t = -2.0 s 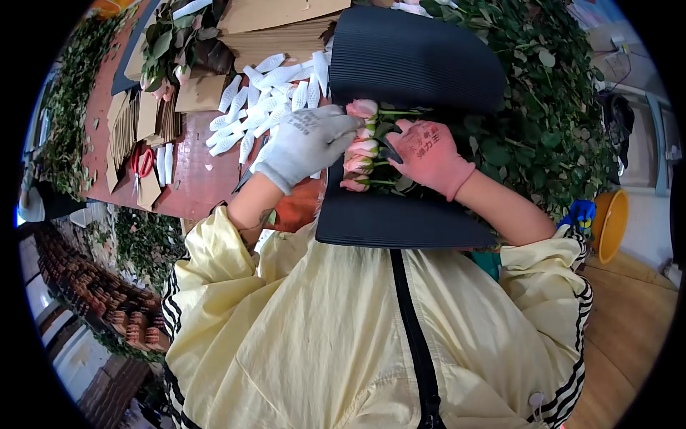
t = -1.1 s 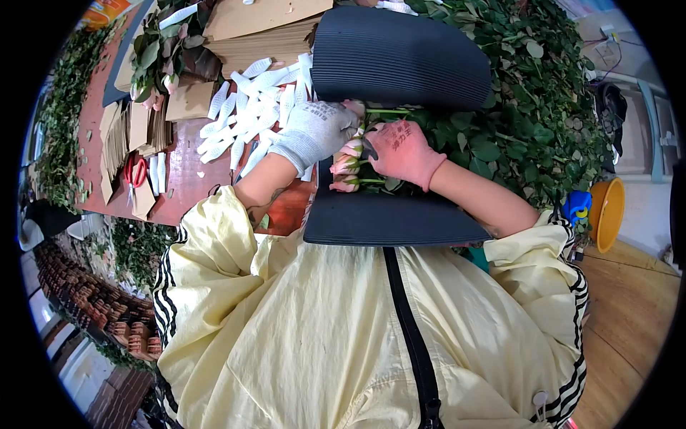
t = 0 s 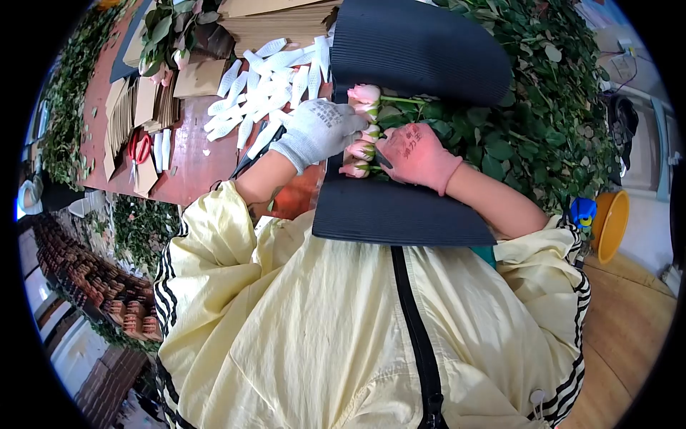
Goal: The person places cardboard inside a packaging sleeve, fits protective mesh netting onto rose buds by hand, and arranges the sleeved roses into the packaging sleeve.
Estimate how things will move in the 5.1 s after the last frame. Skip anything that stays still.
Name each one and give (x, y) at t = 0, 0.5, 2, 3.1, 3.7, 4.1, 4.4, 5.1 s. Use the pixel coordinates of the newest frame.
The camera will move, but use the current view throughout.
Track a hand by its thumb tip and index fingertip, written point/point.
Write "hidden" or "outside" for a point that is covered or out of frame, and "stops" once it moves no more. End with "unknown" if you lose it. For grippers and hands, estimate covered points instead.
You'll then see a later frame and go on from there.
black corrugated packaging sleeve: (407, 123) (407, 123) (407, 123) (407, 123) (407, 123) (407, 123) (407, 123) (412, 93)
left hand: (358, 134)/(361, 122) (366, 155)/(364, 149) (334, 160)/(357, 151) (342, 160)/(367, 152) (347, 151)/(369, 139) (344, 153)/(368, 138) (345, 151)/(368, 136) (289, 70)/(296, 54)
right hand: (387, 164)/(392, 151) (384, 179)/(394, 163) (386, 159)/(386, 142) (386, 144)/(387, 130) (389, 129)/(394, 115) (394, 126)/(399, 119) (394, 127)/(397, 115) (493, 73)/(507, 36)

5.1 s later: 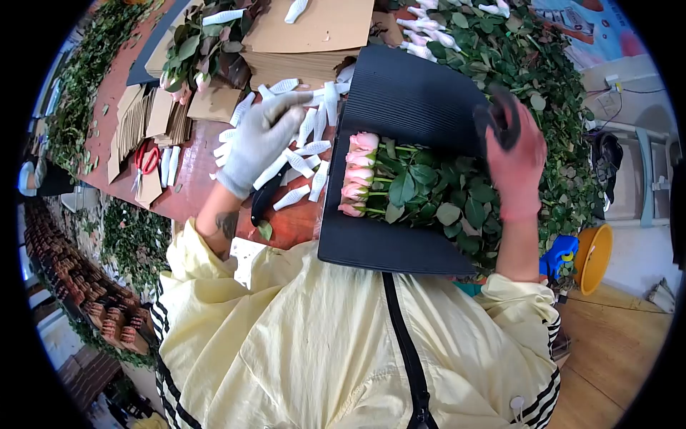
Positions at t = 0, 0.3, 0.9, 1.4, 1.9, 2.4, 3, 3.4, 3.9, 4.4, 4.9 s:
black corrugated packaging sleeve: (407, 145) (423, 129) (385, 194) (389, 184) (392, 183) (389, 185) (395, 188) (399, 192) (394, 199) (393, 178) (395, 178)
small brown cardboard square: hidden hidden hidden hidden (190, 157) (217, 150) (328, 156) (373, 176) (386, 181) (375, 179) (372, 177)
thin stack of cardboard squares: (149, 188) (149, 188) (149, 188) (151, 181) (175, 182) stops
white mesh bud net: (165, 166) (165, 166) (165, 166) (165, 166) (189, 192) (198, 199) (210, 208) stops
white mesh bud net: (174, 165) (174, 165) (174, 165) (174, 165) (206, 184) (214, 183) (224, 181) stops
left hand: (307, 116)/(312, 101) (361, 130)/(322, 48) (325, 247)/(337, 221) (164, 185)/(140, 186) (153, 186)/(148, 173) (230, 173)/(215, 146) (305, 147)/(311, 141) (351, 198)/(357, 194) (354, 242)/(355, 222) (357, 233)/(356, 226) (363, 234)/(360, 225)
right hand: (476, 129)/(492, 96) (523, 124)/(533, 93) (370, 210)/(356, 184) (369, 215)/(360, 186) (371, 216)/(359, 185) (366, 214)/(357, 184) (370, 215)/(361, 166) (377, 173)/(367, 150) (397, 177)/(398, 182) (393, 175)/(404, 173) (387, 175)/(403, 174)

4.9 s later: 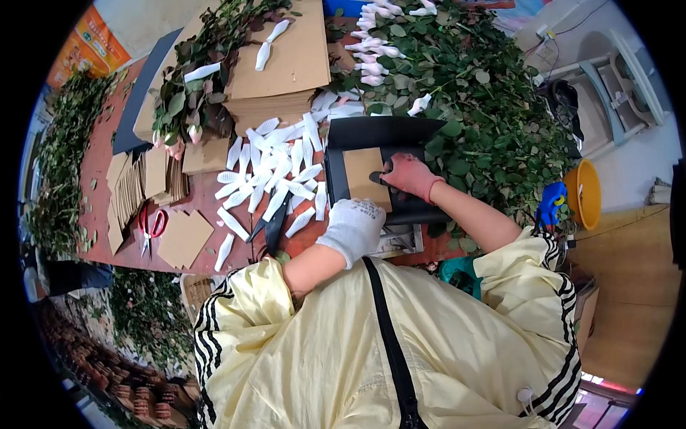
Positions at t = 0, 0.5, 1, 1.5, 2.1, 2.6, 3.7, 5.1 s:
bunch of net-capped roses: hidden hidden hidden hidden (399, 23) outside (409, 22) (478, 54)
single net-capped rose: (421, 104) (421, 104) (425, 106) outside hidden hidden hidden hidden
left hand: (375, 226)/(370, 221) (390, 229)/(376, 222) (389, 224)/(375, 218) (385, 225)/(372, 224) (379, 222)/(370, 219) (381, 219)/(374, 216) (387, 222)/(375, 218) (423, 51)/(425, 13)
right hand: (379, 175)/(391, 172) (387, 178)/(393, 171) (434, 98)/(432, 95) outside (404, 31)/(404, 18) (446, 8)/outside (413, 29)/(413, 20) (480, 54)/(482, 42)

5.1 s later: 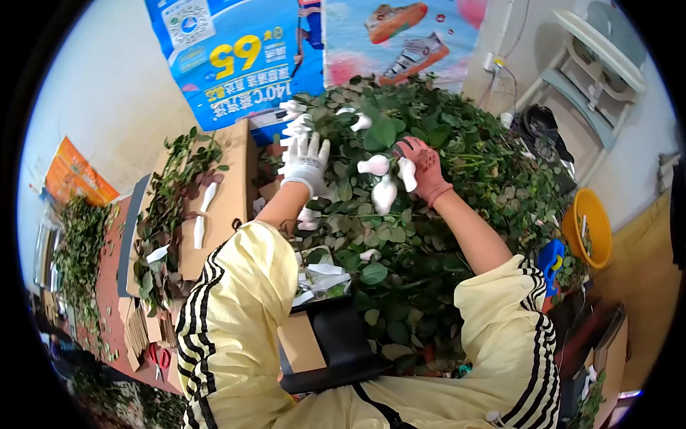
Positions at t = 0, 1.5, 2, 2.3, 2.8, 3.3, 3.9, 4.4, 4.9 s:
bunch of net-capped roses: (394, 166) (469, 162) (456, 145) (577, 131) (661, 133) hidden hidden hidden hidden
leafy long-stemmed rose: hidden hidden hidden (448, 90) (537, 59) hidden hidden (343, 138) (237, 155)
left hand: (332, 189)/(324, 139) (410, 137)/(407, 134) (367, 155)/(360, 133) (340, 191)/(331, 165) (339, 184)/(331, 157) (276, 125)/(269, 113) (335, 172)/(289, 124) (292, 132)/(295, 114) (190, 169)/(191, 165)
right hand: (397, 164)/(395, 148) (461, 150)/(461, 132) (467, 131)/(453, 119) (585, 130)/(590, 118) unknown

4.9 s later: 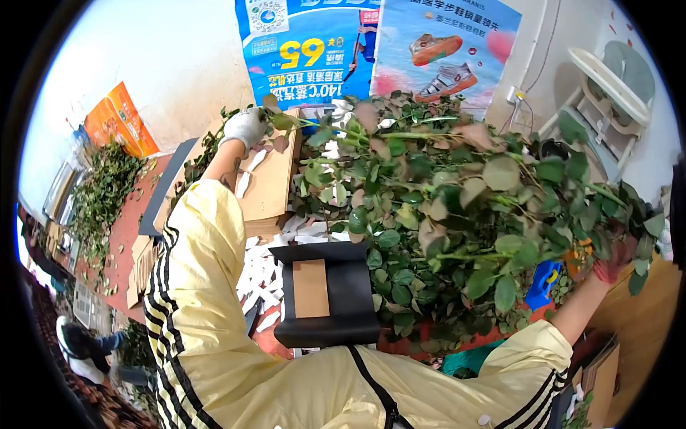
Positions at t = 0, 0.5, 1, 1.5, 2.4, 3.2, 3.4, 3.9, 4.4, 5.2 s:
bunch of net-capped roses: hidden (608, 209) (607, 230) (639, 234) (644, 336) hidden hidden outside outside outside
leafy long-stemmed rose: (300, 123) (363, 140) (276, 138) (260, 117) (197, 227) hidden hidden hidden hidden hidden
net-capped pink rose: hidden hidden hidden hidden hidden hidden hidden (277, 426) outside outside
left hand: (265, 120)/(263, 120) (334, 152)/(332, 143) (253, 146)/(253, 138) (249, 142)/(249, 142) (321, 258)/(327, 228) outside outside outside/(269, 420) outside/(272, 420) outside

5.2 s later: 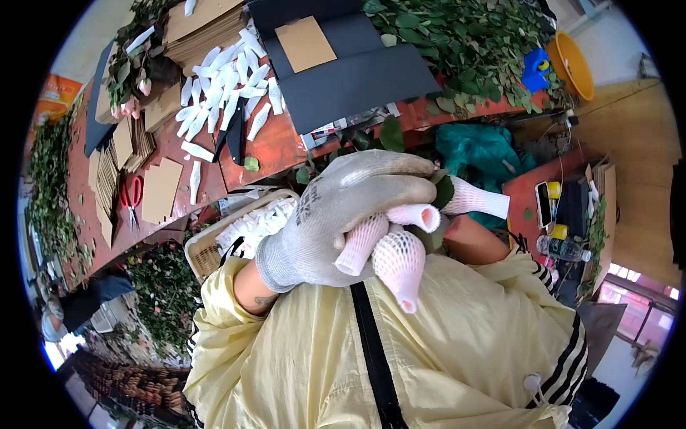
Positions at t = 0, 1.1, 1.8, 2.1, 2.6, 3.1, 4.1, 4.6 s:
bunch of net-capped roses: (413, 227) (371, 198) (409, 211) (428, 196) (451, 185) (455, 181) (419, 178) (476, 140)
net-capped pink rose: (362, 242) hidden hidden (382, 205) (396, 211) (404, 218) (281, 182) (169, 194)
left hand: (391, 209)/(424, 192) (382, 268)/(349, 131) (403, 279)/(401, 228) (394, 289)/(396, 208) (402, 225)/(405, 164) (403, 222)/(417, 164) (319, 212)/(311, 153) (199, 198)/(168, 153)
right hand: (376, 179)/(355, 165) (383, 171)/(332, 158) (364, 164)/(338, 150) (400, 161)/(372, 139) (399, 161)/(373, 135) (394, 166)/(368, 143) (410, 163)/(390, 136) (489, 106)/(490, 81)

